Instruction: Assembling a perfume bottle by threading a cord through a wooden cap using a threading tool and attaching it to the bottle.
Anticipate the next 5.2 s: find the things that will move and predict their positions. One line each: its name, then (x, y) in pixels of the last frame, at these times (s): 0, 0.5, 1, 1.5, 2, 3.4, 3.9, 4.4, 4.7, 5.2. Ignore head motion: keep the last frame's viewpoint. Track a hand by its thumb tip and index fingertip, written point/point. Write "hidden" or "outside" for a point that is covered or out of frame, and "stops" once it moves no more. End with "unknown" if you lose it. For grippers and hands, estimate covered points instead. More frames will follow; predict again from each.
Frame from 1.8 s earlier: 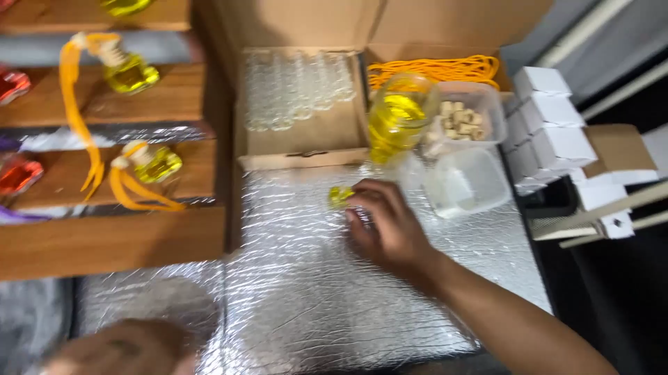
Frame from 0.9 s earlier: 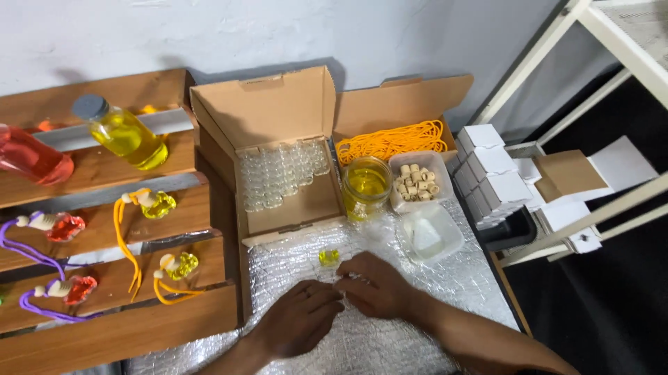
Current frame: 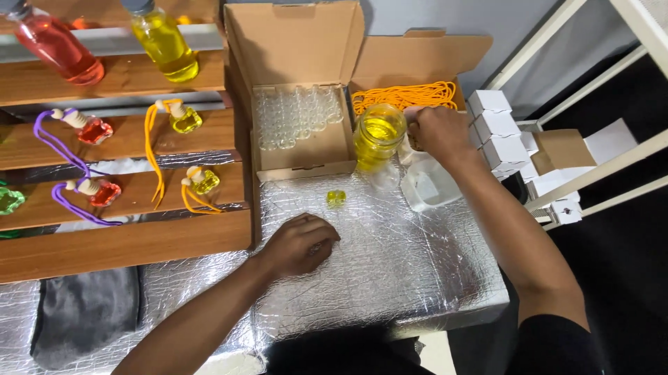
small wooden cap: hidden hidden (336, 221) (337, 215) (335, 216) hidden hidden hidden hidden (321, 211)
orange cord: hidden hidden hidden hidden hidden hidden hidden (412, 115) (389, 183) (390, 194)
left hand: (332, 240)/(335, 243) (327, 231)/(336, 229) (336, 232)/(337, 215) (332, 225)/(336, 213) (331, 227)/(334, 220) (332, 231)/(336, 218) (332, 231)/(336, 220) (327, 225)/(333, 220) (323, 221)/(331, 213) (317, 213)/(324, 200)
right hand: (410, 127)/(420, 129) (404, 169)/(418, 158) (338, 232)/(336, 219) (340, 227)/(331, 212) (337, 228)/(333, 213) (413, 90)/(411, 95) (413, 102)/(411, 104) (413, 129)/(411, 121) (358, 253)/(345, 248) (328, 231)/(328, 229)

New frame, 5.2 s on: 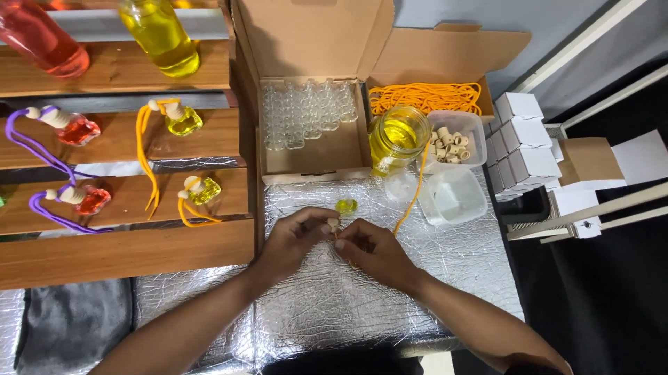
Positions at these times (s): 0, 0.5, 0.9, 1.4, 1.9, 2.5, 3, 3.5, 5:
small wooden cap: (333, 224) (336, 223) (335, 224) (332, 222) (338, 237) (339, 236) (339, 234) (338, 235) (350, 230)
left hand: (328, 226)/(337, 211) (329, 227)/(336, 212) (331, 229)/(336, 216) (334, 232)/(331, 213) (339, 241)/(340, 230) (338, 243)/(339, 234) (337, 242)/(337, 234) (337, 241)/(337, 237) (303, 213)/(305, 214)
right hand: (339, 245)/(339, 242) (343, 239)/(342, 240) (341, 237)/(341, 238) (342, 232)/(342, 226) (343, 236)/(337, 229) (346, 238)/(337, 230) (347, 237)/(341, 230) (350, 234)/(341, 229) (349, 240)/(351, 229)

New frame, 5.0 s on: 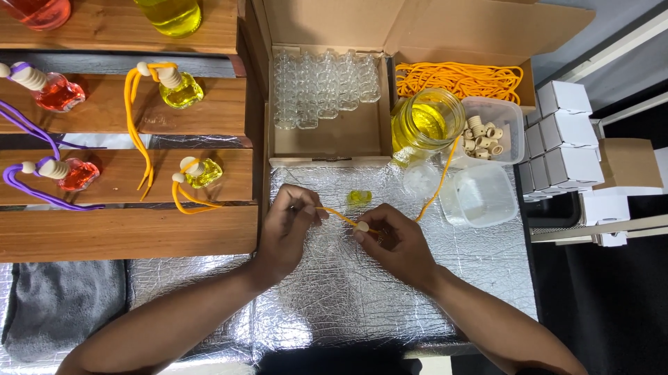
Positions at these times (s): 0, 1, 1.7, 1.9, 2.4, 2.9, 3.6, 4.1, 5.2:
small wooden cap: (361, 227) (360, 230) (350, 270) (364, 238) (357, 245) (384, 204) (365, 226) (359, 239) (357, 240)
orange cord: (421, 216) (414, 208) (412, 226) (424, 215) (424, 217) (365, 260) (341, 268) (329, 290) (334, 309)
left hand: (311, 206)/(312, 208) (331, 233)/(352, 225) (335, 235)/(359, 225) (330, 230)/(361, 229) (325, 217)/(343, 239) (324, 262)/(333, 295) (337, 233)/(344, 209) (344, 245)/(351, 237) (342, 248)/(350, 247)
right hand: (359, 238)/(362, 226) (356, 241)/(359, 230) (352, 280)/(344, 264) (367, 246)/(362, 229) (355, 254)/(355, 236) (383, 210)/(385, 203) (365, 232)/(362, 219) (359, 245)/(356, 232) (360, 243)/(352, 227)

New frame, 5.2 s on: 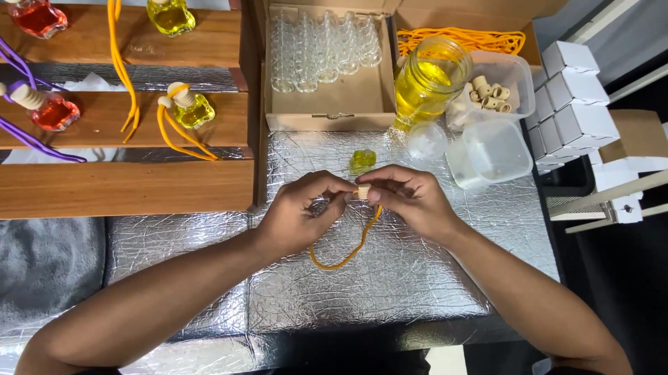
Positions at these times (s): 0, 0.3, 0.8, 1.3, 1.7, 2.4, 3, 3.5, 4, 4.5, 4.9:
right hand: (367, 194)/(358, 178) (370, 195)/(359, 181) (369, 197)/(360, 182) (374, 195)/(364, 187) (369, 208)/(359, 182) (372, 201)/(362, 189) (365, 205)/(359, 191) (364, 209)/(361, 194) (361, 199)/(360, 187) stops

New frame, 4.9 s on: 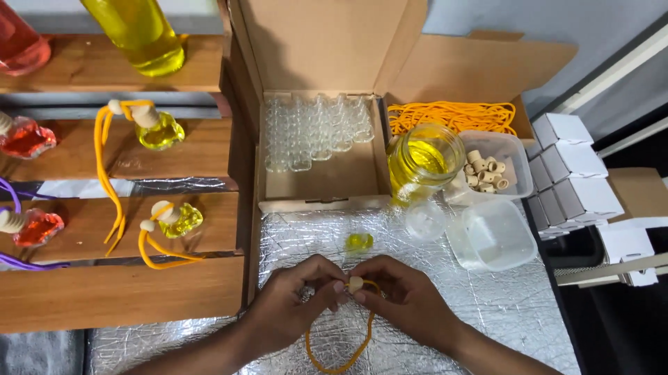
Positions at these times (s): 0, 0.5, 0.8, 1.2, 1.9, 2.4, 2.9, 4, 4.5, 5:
small wooden cap: (355, 283) (358, 286) (350, 283) (351, 269) (348, 278) (351, 272) (355, 266) (362, 255) (356, 262) (354, 267)
orange cord: (339, 370) (335, 369) (336, 374) (338, 366) (337, 364) (336, 362) (338, 354) (365, 316) (382, 317) (382, 314)
left hand: (342, 287)/(344, 288) (344, 291)/(346, 289) (341, 287)/(341, 273) (338, 276)/(341, 275) (338, 278)/(338, 270) (334, 278)/(342, 274) (331, 278)/(345, 265) (358, 357)/(366, 354) (324, 267)/(327, 259) (336, 277)/(347, 264)
right hand: (356, 296)/(353, 279) (360, 299)/(356, 284) (351, 296)/(345, 281) (353, 280)/(349, 268) (352, 291)/(346, 275) (354, 274)/(347, 269) (360, 266)/(348, 262) (367, 258)/(356, 250) (362, 265)/(352, 254) (360, 270)/(349, 261)

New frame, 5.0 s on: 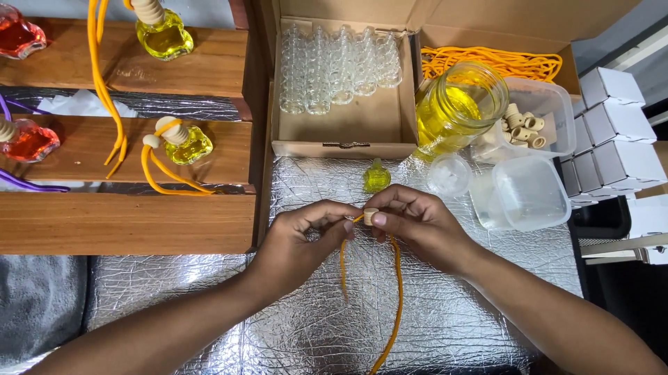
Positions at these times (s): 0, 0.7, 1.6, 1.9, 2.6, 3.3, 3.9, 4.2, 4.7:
small wooden cap: (371, 217) (372, 216) (369, 219) (366, 222) (370, 219) (371, 215) (368, 225) (364, 246) (374, 218)
orange cord: (398, 266) (396, 263) (396, 258) (398, 258) (397, 256) (395, 250) (396, 259) (387, 280) (364, 267)
left hand: (352, 224)/(365, 211) (343, 235)/(361, 214) (345, 229)/(359, 213) (354, 227)/(359, 216) (346, 232)/(357, 215) (339, 237)/(358, 209) (343, 221)/(350, 205) (355, 241)/(365, 217) (352, 232)/(389, 232)
right hand: (377, 220)/(366, 210) (378, 216)/(367, 208) (372, 221)/(362, 211) (371, 226)/(362, 213) (376, 221)/(363, 211) (378, 215)/(367, 206) (372, 229)/(362, 215) (366, 255)/(359, 237) (387, 218)/(370, 205)

